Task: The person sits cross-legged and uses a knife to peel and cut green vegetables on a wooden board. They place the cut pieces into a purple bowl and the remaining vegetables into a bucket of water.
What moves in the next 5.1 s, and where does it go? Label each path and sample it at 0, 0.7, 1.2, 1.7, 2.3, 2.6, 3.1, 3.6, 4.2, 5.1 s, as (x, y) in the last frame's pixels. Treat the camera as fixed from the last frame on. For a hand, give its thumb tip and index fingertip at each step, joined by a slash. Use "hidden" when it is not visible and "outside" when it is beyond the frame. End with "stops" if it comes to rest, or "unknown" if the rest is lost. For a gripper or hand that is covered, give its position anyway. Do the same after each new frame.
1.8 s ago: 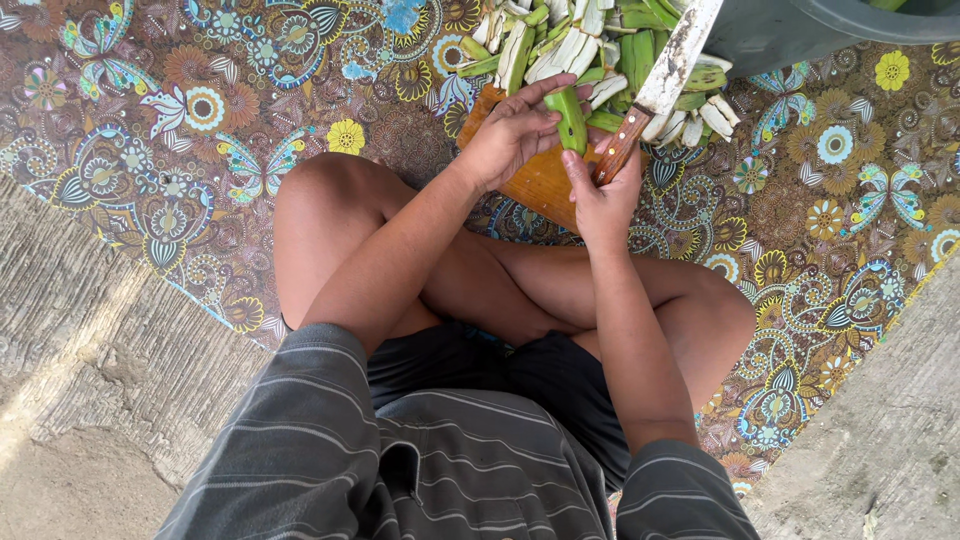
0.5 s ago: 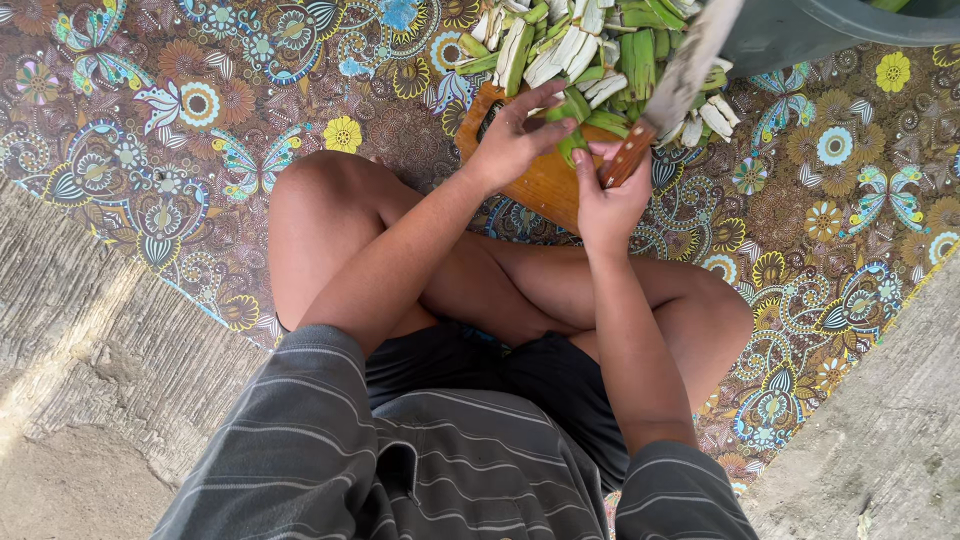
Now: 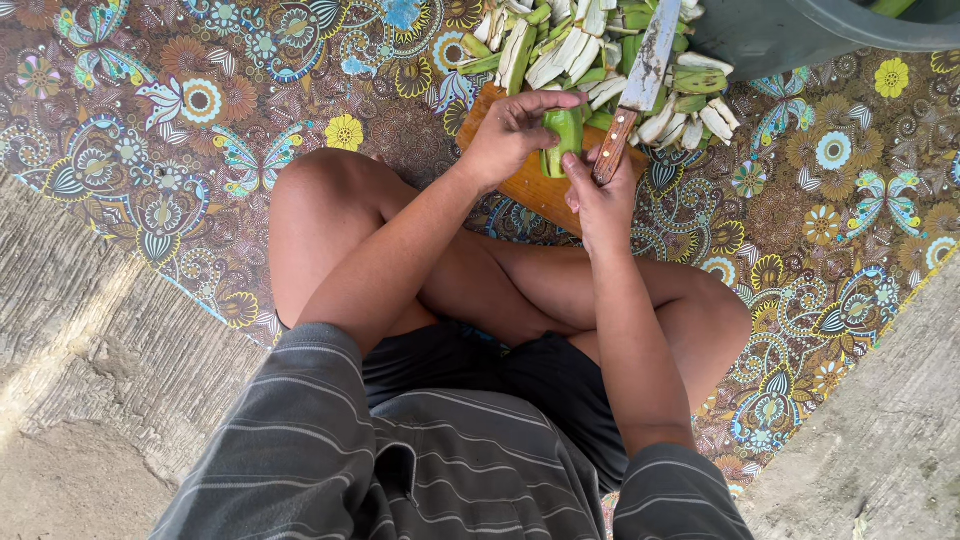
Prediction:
wooden-handled knife: (642, 81) (659, 84) (670, 90) (638, 100) (668, 91) (683, 96) (705, 95) (672, 88) stops
green banana: (562, 137) (564, 122) (568, 122) (561, 116) (566, 125) (572, 124) (575, 128) (565, 127) (579, 126) (566, 119)
left hand: (555, 145)/(576, 104) (562, 113)/(568, 86) (567, 115)/(577, 92) (563, 117)/(564, 80) (552, 125)/(579, 88) (569, 122)/(574, 92) (570, 124)/(574, 94) (567, 119)/(573, 85) (571, 128)/(584, 85) (558, 103)/(566, 88)
right hand: (568, 157)/(592, 161) (573, 163)/(600, 149) (578, 156)/(608, 159) (565, 155)/(587, 134) (572, 156)/(605, 158) (576, 153)/(610, 158) (588, 153)/(620, 160) (601, 144)/(616, 133) (584, 157)/(616, 158) (581, 160)/(610, 154)

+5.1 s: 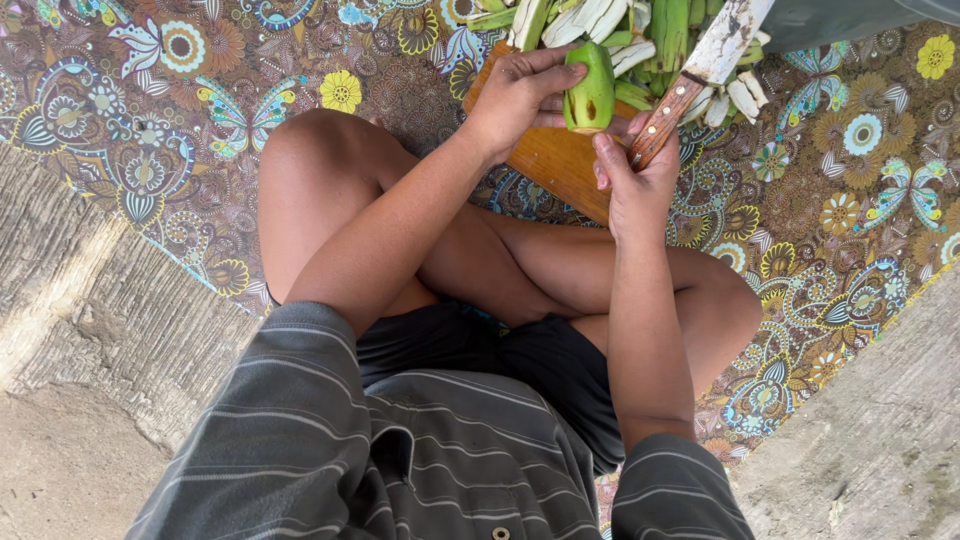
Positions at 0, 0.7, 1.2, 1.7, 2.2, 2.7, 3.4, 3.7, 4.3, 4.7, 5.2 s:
wooden-handled knife: (713, 60) (707, 60) (703, 64) (713, 58) (635, 65) (617, 72) (584, 77) (585, 78) (575, 75) (580, 90) (584, 71)
green banana: (588, 89) (601, 98) (589, 96) (598, 90) (560, 41) (557, 46) (549, 26) (551, 24) outside outside (539, 10)
left hand: (582, 70)/(590, 52) (590, 91)/(610, 46) (597, 90)/(604, 48) (595, 93)/(601, 48) (563, 36)/(566, 2) (547, 37)/(548, 7) (543, 18)/outside (543, 19)/outside outside outside (532, 4)/outside
right hand: (602, 136)/(634, 131) (624, 133)/(631, 135) (601, 132)/(628, 140) (606, 132)/(634, 138) (615, 164)/(636, 154) (616, 152)/(607, 149) (617, 153)/(595, 158) (620, 150)/(599, 152) (619, 153)/(597, 161) (609, 153)/(599, 169) (611, 152)/(588, 142)

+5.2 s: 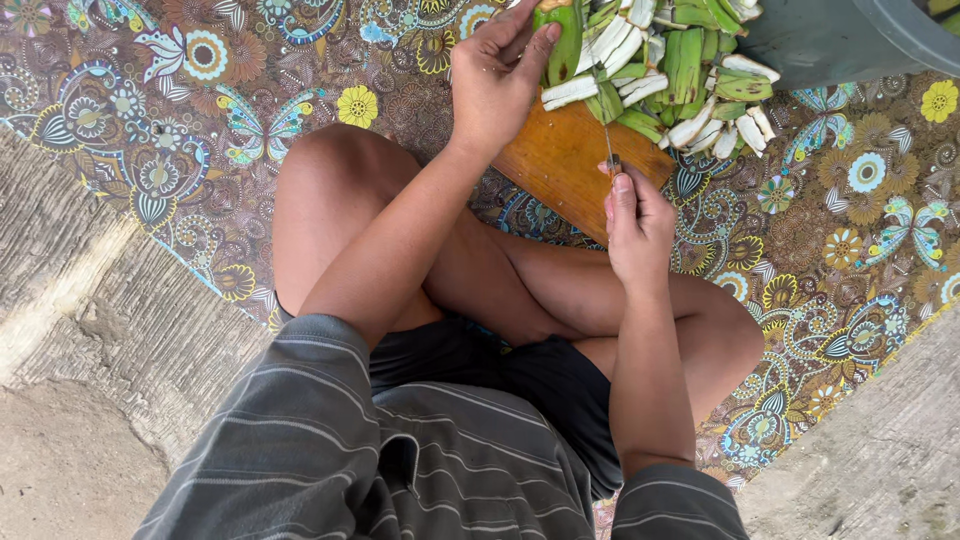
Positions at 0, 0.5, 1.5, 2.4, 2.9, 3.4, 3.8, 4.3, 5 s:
wooden-handled knife: (600, 99) (593, 99) (585, 96) (577, 112) (610, 98) (587, 95) (582, 97) (575, 111) (598, 98)
left hand: (553, 33)/outside (556, 36)/outside (550, 31)/(534, 8) (536, 21)/(525, 54) (537, 20)/outside (553, 30)/(534, 3) (547, 23)/(536, 43) (536, 14)/(540, 13) (558, 34)/outside
right hand: (622, 178)/(600, 168) (617, 175)/(593, 166) (612, 170)/(587, 165) (611, 174)/(584, 181) (629, 170)/(611, 159) (613, 169)/(589, 159) (613, 170)/(589, 169) (609, 175)/(584, 181) (623, 175)/(600, 167)

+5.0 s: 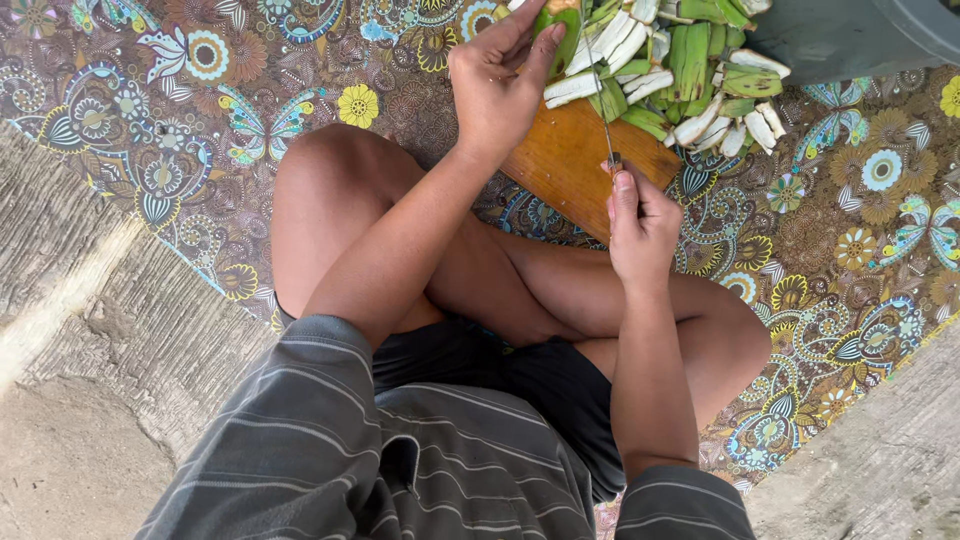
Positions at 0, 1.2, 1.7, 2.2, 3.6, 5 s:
wooden-handled knife: (598, 96) (592, 87) (582, 93) (577, 104) (561, 103) (561, 103)
green banana: (561, 33) (555, 25) (547, 26) (550, 21) (621, 166) (615, 155)
left hand: (557, 31)/outside (553, 23)/outside (544, 16)/(540, 19) (530, 5)/(527, 30) (633, 127)/(604, 164) (649, 139)/(646, 130)
right hand: (625, 175)/(602, 166) (619, 171)/(589, 164) (612, 170)/(582, 170) (611, 173)/(584, 179) (675, 153)/(632, 133) (668, 164)/(661, 135)

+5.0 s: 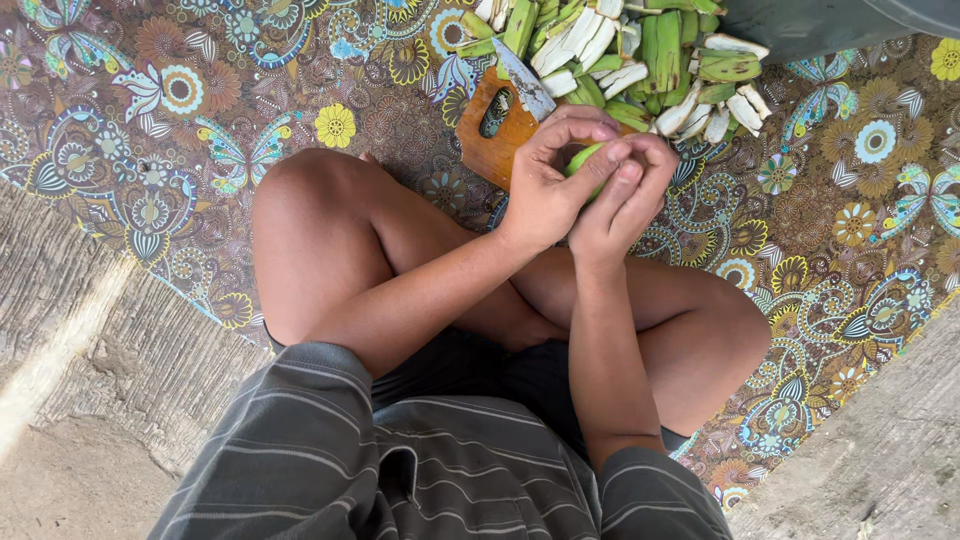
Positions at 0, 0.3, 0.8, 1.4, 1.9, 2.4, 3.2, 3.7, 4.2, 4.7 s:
green banana: (588, 162) (590, 167) (591, 162) (575, 151) (566, 144) (566, 170) (582, 186) (574, 185) (570, 213) (573, 207)
left hand: (619, 144)/(616, 135) (604, 135)/(609, 143) (588, 121)/(592, 134) (599, 131)/(584, 151) (550, 122)/(553, 138) (550, 146)/(549, 171) (571, 178)/(594, 156) (548, 182)/(553, 159) (564, 225)/(552, 197) (561, 220)/(557, 194)
right hand: (641, 167)/(634, 137) (630, 164)/(618, 143) (623, 147)/(607, 132) (612, 148)/(600, 144) (573, 148)/(565, 145) (578, 170)/(572, 165) (614, 165)/(574, 185) (592, 159)/(571, 191) (576, 177)/(570, 211) (580, 168)/(569, 208)

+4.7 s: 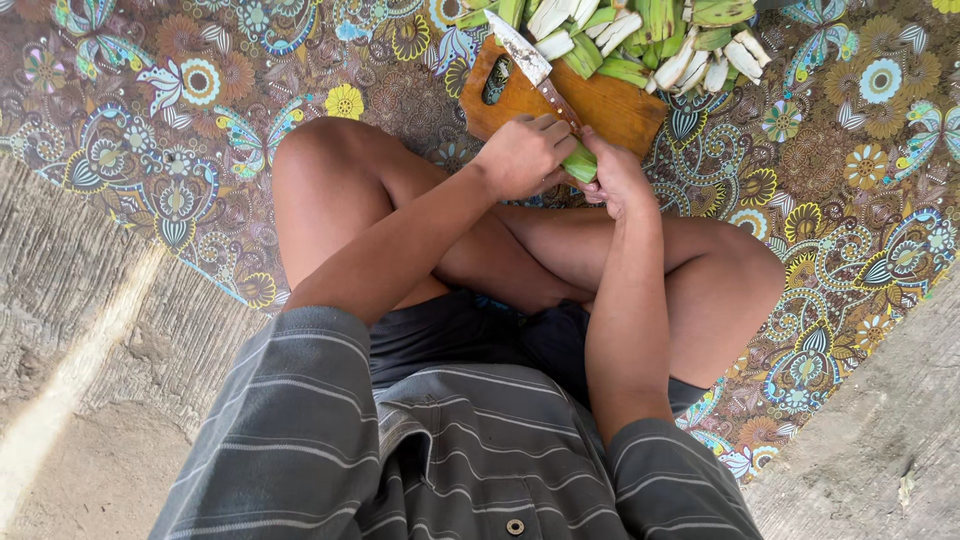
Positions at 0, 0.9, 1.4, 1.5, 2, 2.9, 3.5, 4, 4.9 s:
green banana: (579, 162) (597, 104) (603, 101) (606, 101) (584, 101) (598, 102) (616, 102) (636, 88) (632, 89)
left hand: (568, 175)/(562, 149) (580, 99)/(580, 94) (570, 84)/(586, 97) (580, 95)/(589, 98) (578, 90)/(572, 95) (596, 105)/(592, 93) (587, 102)/(586, 85) (618, 121)/(592, 111) (608, 112)/(611, 92)
right hand: (583, 123)/(576, 165) (621, 109)/(603, 96) (646, 90)/(600, 103) (646, 96)/(603, 103) (619, 87)/(600, 74) (643, 84)/(612, 88) (668, 85)/(631, 88) (678, 73)/(666, 66) (664, 65)/(664, 58)

